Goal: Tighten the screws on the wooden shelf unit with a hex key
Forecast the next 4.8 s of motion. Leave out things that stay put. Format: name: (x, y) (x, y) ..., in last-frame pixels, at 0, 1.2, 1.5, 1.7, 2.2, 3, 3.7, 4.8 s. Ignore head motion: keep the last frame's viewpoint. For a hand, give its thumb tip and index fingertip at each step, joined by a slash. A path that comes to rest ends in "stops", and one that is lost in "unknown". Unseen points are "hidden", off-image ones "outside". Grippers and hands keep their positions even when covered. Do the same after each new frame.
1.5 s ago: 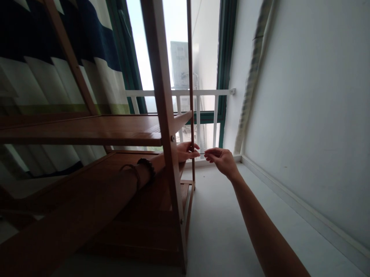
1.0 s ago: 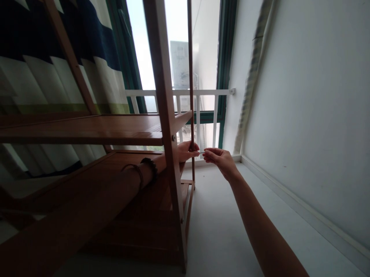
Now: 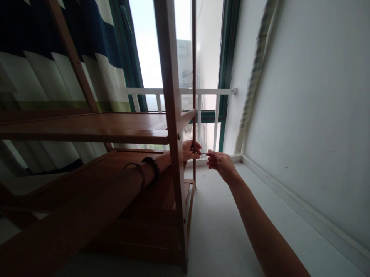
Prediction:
left hand: (201, 158)/(200, 150) (201, 156)/(200, 152) (201, 156)/(200, 151) (201, 156)/(200, 152) (200, 156)/(200, 151) (198, 160)/(199, 151) (198, 159)/(199, 152) (199, 159)/(196, 158)
right hand: (208, 150)/(207, 156) (210, 150)/(207, 156) (209, 155)/(208, 149) (208, 153)/(207, 158) (210, 159)/(207, 153) (207, 151)/(207, 161) (208, 158)/(205, 151) (208, 155)/(204, 152)

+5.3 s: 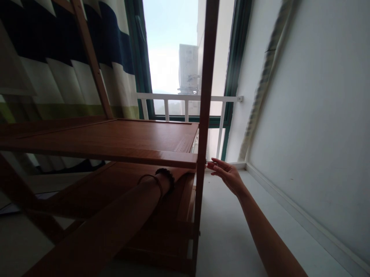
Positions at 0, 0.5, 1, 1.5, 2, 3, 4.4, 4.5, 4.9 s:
right hand: (215, 168)/(211, 159) (216, 165)/(211, 161) (216, 166)/(211, 161) (215, 168)/(212, 161) (215, 168)/(212, 161) (218, 159)/(213, 166) (217, 161)/(214, 163) (217, 161)/(214, 168) (216, 160)/(216, 170)

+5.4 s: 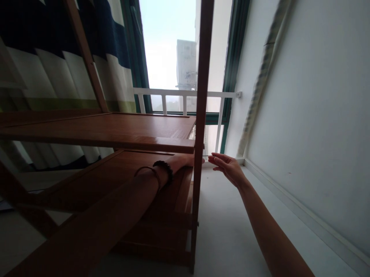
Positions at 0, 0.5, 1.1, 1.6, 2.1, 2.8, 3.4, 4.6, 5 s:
left hand: (203, 161)/(198, 162) (203, 162)/(199, 163) (203, 162)/(199, 162) (204, 163)/(200, 163) (204, 162)/(207, 155) stops
right hand: (216, 159)/(212, 155) (215, 156)/(212, 155) (214, 156)/(212, 155) (209, 160)/(207, 161) (222, 150)/(218, 156) (216, 152)/(214, 157) (216, 153)/(214, 156) (216, 156)/(215, 159) (217, 158)/(214, 159)

